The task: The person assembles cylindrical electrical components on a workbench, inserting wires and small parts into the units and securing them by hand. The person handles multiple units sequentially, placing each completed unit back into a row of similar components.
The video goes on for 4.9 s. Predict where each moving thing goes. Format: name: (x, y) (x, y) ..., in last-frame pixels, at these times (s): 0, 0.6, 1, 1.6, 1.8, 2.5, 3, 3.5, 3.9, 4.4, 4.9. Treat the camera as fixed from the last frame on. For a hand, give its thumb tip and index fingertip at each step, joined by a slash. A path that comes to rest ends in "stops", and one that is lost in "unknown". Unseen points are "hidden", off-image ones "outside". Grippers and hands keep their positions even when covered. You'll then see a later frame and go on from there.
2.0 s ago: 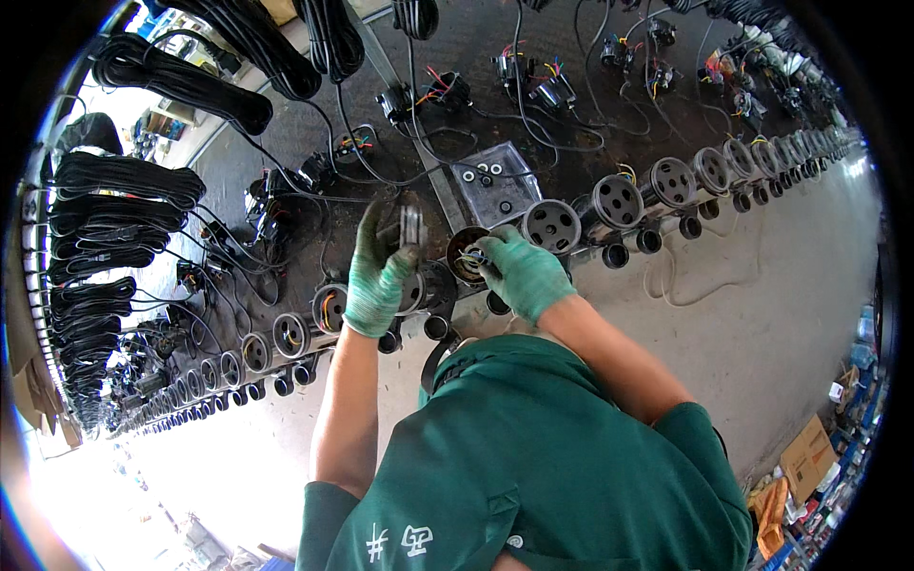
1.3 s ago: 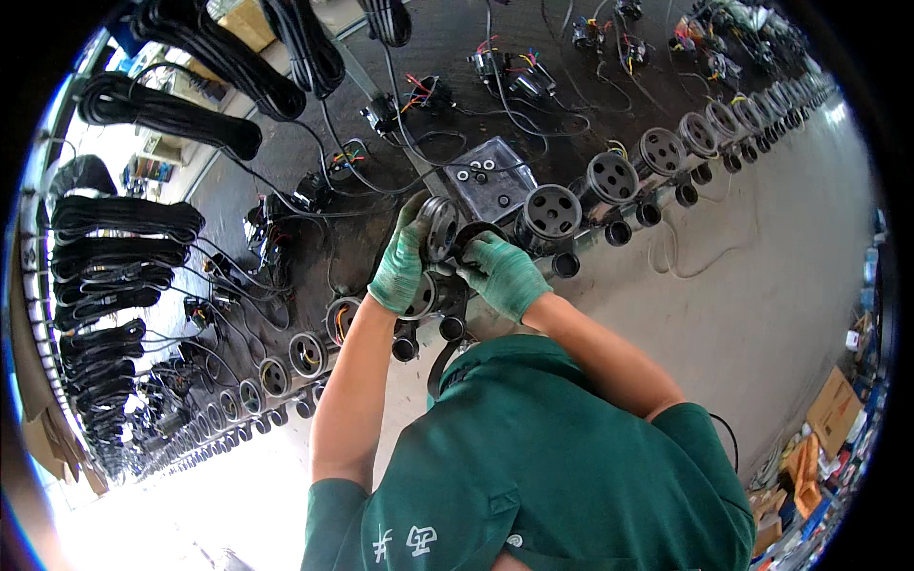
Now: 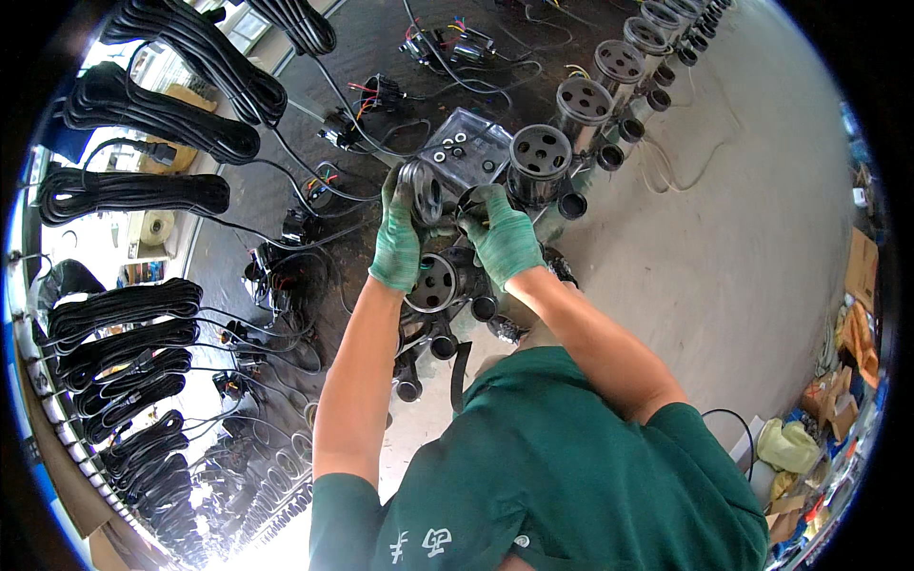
round metal end cap with holes: (420, 193) (420, 193) (420, 190) (444, 195) (452, 201) (455, 203) (471, 210) (469, 215) (469, 218) (463, 216) (474, 213)
left hand: (401, 181)/(409, 163) (387, 177)/(420, 167) (389, 173)/(420, 166) (426, 187)/(418, 159) (437, 192)/(426, 159) (447, 193)/(431, 159) (476, 222)/(437, 160) (489, 253)/(446, 166) (497, 261)/(458, 175) (499, 258)/(462, 178) (503, 250)/(475, 171)
right hand: (465, 221)/(470, 206) (451, 223)/(455, 210) (451, 226)/(451, 215) (450, 225)/(456, 208) (450, 224)/(458, 208) (465, 234)/(464, 221) (473, 250)/(465, 232) (495, 246)/(490, 232) (508, 241)/(509, 229) (513, 242)/(502, 227) (527, 238)/(515, 222)

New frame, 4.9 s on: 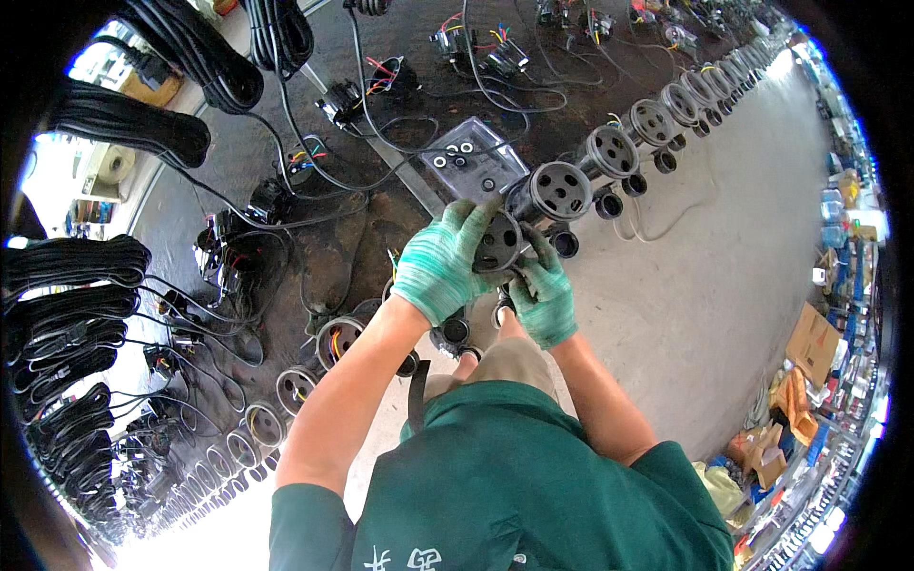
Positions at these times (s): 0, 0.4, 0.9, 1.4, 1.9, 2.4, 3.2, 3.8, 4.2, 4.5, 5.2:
round metal end cap with holes: (494, 241) (509, 235) (514, 239) (534, 231) (576, 216) (629, 199) stops
round metal end cap with holes: (560, 190) (560, 190) (560, 190) (560, 190) (541, 168) (522, 156) (508, 179) (516, 175) (525, 176) (547, 175) (579, 188)
left hand: (497, 279)/(494, 193) (509, 270)/(497, 189) (503, 277)/(493, 207) (515, 267)/(504, 177) (553, 198)/(506, 132) (525, 184)/(458, 140) (490, 166)/(468, 137) (497, 175)/(472, 135) (513, 188)/(484, 137) (526, 217)/(514, 139) (533, 235)/(563, 162)
right hand: (520, 270)/(514, 252) (541, 281)/(536, 267) (536, 292)/(530, 276) (607, 254)/(601, 237) (590, 235)/(580, 219) (558, 235)/(558, 222) (528, 208)/(528, 195) (524, 206)/(518, 191) (523, 200)/(522, 192) (527, 215)/(531, 208) (568, 214)/(565, 190)

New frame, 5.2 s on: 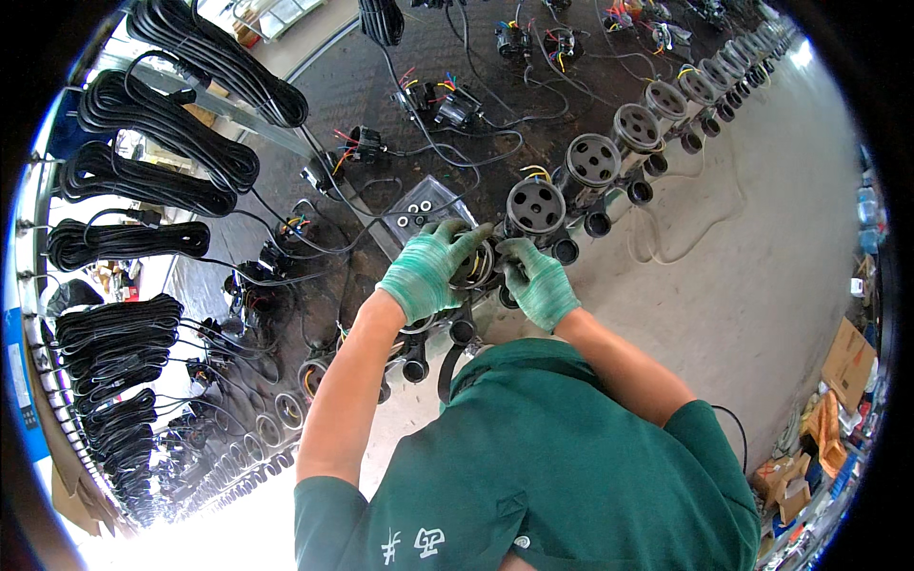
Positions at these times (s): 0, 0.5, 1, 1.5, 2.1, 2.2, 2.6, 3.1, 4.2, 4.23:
left hand: (462, 294)/(486, 224) (466, 293)/(514, 233) (476, 285)/(475, 228) (480, 283)/(458, 245) (460, 274)/(451, 261) (459, 273)/(451, 261) (446, 267)/(442, 257) (442, 265)/(440, 255) (554, 232)/(515, 185) (554, 232)/(516, 188)
right hand: (506, 268)/(500, 246) (497, 284)/(488, 262) (498, 278)/(487, 247) (500, 261)/(489, 250) (475, 225)/(469, 221) (475, 223)/(470, 221) (489, 238)/(483, 234) (480, 273)/(456, 244) (549, 176)/(536, 168) (546, 178)/(533, 172)

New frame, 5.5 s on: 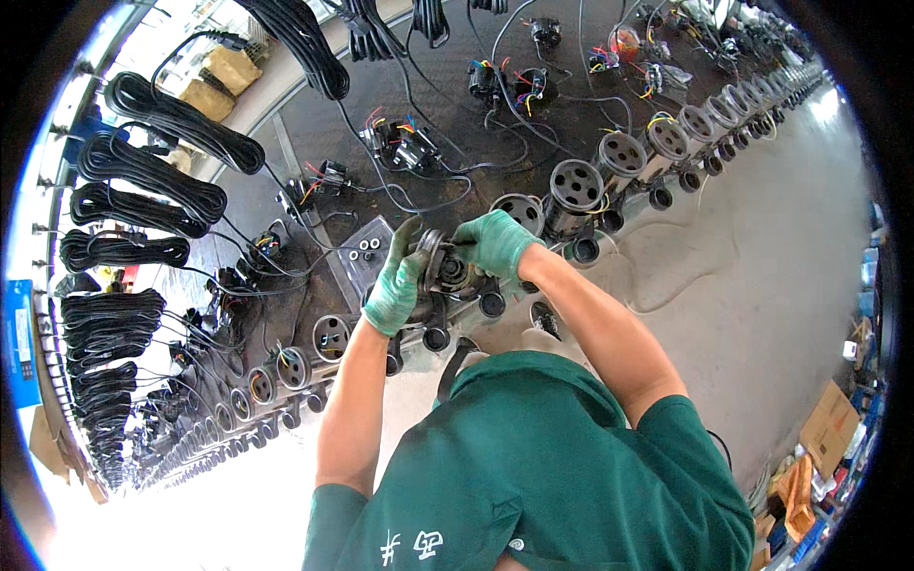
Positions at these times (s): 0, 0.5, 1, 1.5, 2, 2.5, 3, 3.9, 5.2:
round metal end cap with holes: (430, 257) (449, 258) (462, 256) (460, 264) (458, 262) (450, 260) stops
round metal end cap with holes: (518, 216) (518, 216) (518, 216) (518, 216) (518, 216) (513, 222) (474, 213) (464, 201) (495, 207)
left hand: (423, 251)/(418, 221) (465, 285)/(436, 219) (479, 280)/(441, 213) (473, 286)/(462, 233) (475, 287)/(451, 217) (516, 246)/(499, 182) (485, 238)/(443, 186) (457, 204)/(455, 171) (497, 212)/(489, 169)
right hand: (458, 253)/(456, 247) (470, 253)/(461, 246) (478, 254)/(461, 230) (499, 230)/(489, 207) (568, 232)/(560, 213) (574, 244)/(564, 227) (532, 227)/(530, 206) (539, 235)/(529, 228) (518, 221)/(517, 215)

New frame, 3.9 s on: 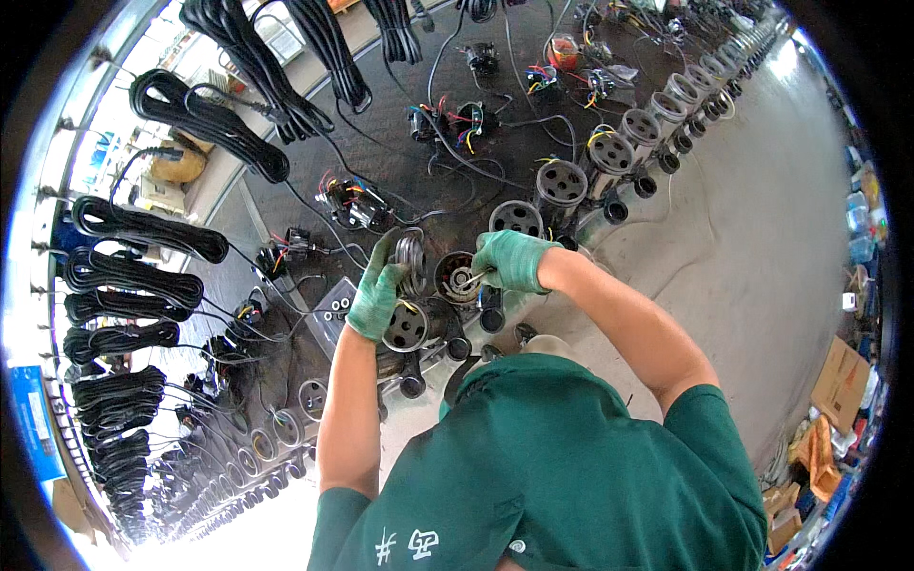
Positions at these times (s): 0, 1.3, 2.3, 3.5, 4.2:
round metal end cap with holes: (410, 263) (442, 264) (468, 278) hidden (465, 284)
round metal end cap with holes: (516, 223) (516, 223) (516, 223) (516, 223) (473, 215)
left hand: (403, 266)/(400, 231) (435, 275)/(430, 225) (452, 308)/(479, 243) (501, 267)/(516, 211) (468, 223)/(445, 189)
right hand: (488, 280)/(479, 274) (465, 270)/(466, 263) (504, 274)/(493, 251) (543, 271)/(544, 254) (519, 255)/(521, 254)

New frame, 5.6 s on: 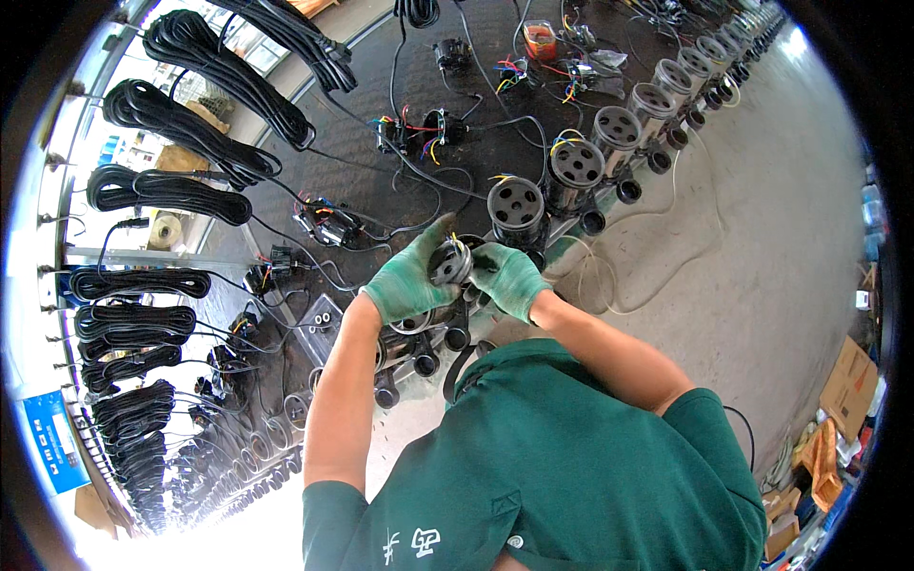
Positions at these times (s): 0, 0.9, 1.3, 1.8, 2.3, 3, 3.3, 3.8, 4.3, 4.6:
round metal end cap with holes: (450, 263) (478, 266) (483, 265) (475, 264) (467, 263) (467, 263) (467, 263) (467, 263) (467, 263) hidden
round metal end cap with holes: (514, 203) (514, 203) (514, 203) (519, 203) (470, 195) (451, 197) (459, 194) (489, 190) (510, 190) (529, 201)
left hand: (456, 289)/(454, 217) (456, 297)/(501, 258) (452, 290)/(497, 255) (526, 253)/(493, 190) (473, 210)/(439, 193) (428, 191)/(425, 173) (443, 189)/(447, 169) (481, 194)/(473, 166) (523, 214)/(485, 164) (526, 239)/(508, 167)
right hand: (468, 275)/(465, 266) (524, 288)/(522, 262) (526, 286)/(524, 263) (556, 254)/(552, 232) (537, 188)/(529, 174) (506, 195)/(499, 191) (530, 207)/(523, 199) (518, 201)/(512, 192) (520, 196)/(510, 180) (550, 197)/(534, 176)

